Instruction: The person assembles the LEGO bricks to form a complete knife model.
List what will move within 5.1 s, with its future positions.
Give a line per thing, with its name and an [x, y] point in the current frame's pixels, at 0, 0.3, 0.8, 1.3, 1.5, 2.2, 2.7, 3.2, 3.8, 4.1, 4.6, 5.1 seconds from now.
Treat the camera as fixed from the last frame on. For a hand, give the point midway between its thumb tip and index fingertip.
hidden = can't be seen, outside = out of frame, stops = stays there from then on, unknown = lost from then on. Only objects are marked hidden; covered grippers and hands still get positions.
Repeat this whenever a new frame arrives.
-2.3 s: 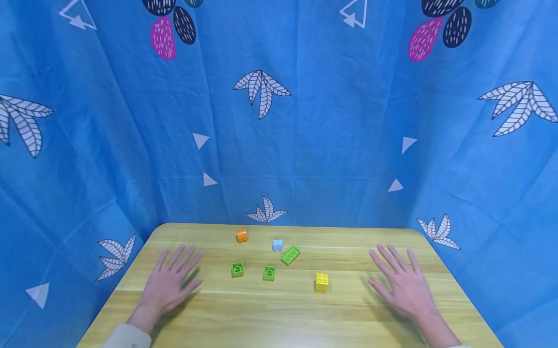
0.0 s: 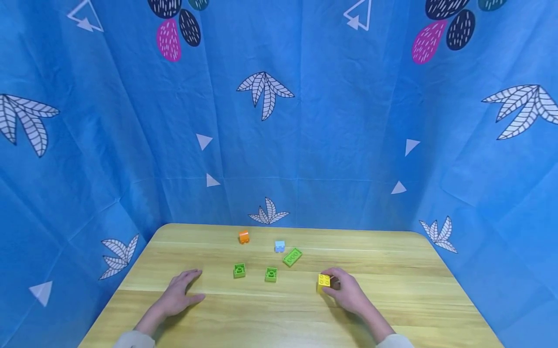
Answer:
yellow square LEGO brick: [323, 283] [324, 283] [315, 287] [298, 298] [290, 305] [280, 315] stops
right hand: [323, 281] [323, 281] [314, 285] [296, 297] [289, 303] [278, 315] [279, 316] [284, 310] [303, 260] [302, 247] [298, 248] [297, 250]

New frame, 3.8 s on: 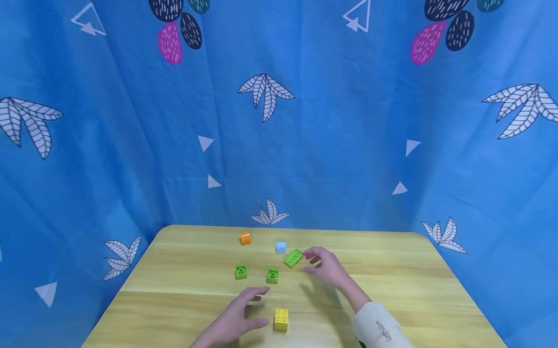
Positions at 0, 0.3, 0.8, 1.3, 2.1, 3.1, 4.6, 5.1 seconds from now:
left hand: [271, 302] [283, 311] [285, 314] stops
right hand: [305, 261] [304, 248] [299, 249] [298, 251] [302, 253] [306, 255] [310, 262] [310, 269]

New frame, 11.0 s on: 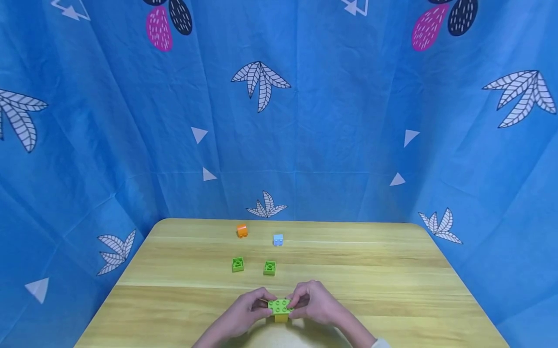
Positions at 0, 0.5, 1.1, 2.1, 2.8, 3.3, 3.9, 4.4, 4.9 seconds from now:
green square LEGO brick: [238, 265] [238, 265] [238, 265] [238, 265] [238, 265] [241, 266] [246, 267] [257, 272] [267, 283]
left hand: [277, 305] [277, 306] [280, 306] [278, 298] [244, 257] [247, 263] [252, 264] [262, 267] [273, 279]

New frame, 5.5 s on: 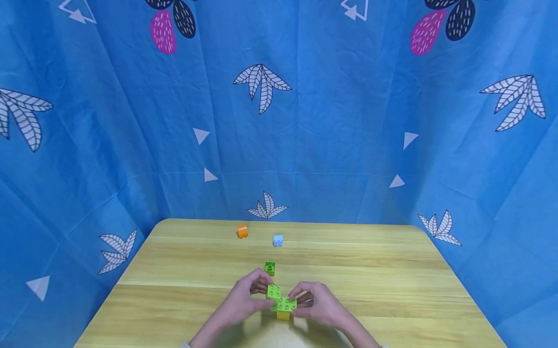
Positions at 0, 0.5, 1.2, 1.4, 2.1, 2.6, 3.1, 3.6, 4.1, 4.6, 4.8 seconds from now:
green square LEGO brick: [274, 293] [277, 298] [280, 301] stops
left hand: [277, 291] [283, 296] [284, 301] [285, 301] [288, 301] [285, 304] [285, 305] [284, 306] [278, 274] [275, 265] [276, 266]

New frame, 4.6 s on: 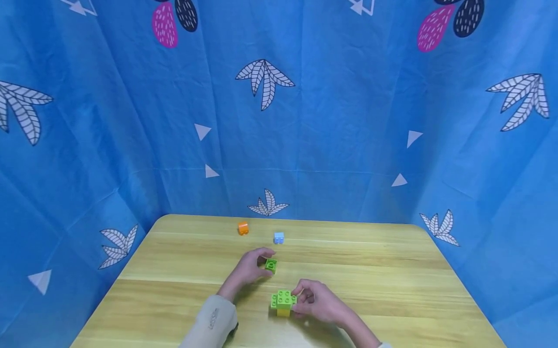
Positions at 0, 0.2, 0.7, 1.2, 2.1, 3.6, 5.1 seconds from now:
green square LEGO brick: [270, 265] [270, 266] [272, 261] [274, 263] [277, 277] [284, 293] [284, 294]
left hand: [276, 263] [276, 264] [278, 260] [279, 261] [280, 274] [289, 294] [288, 295]

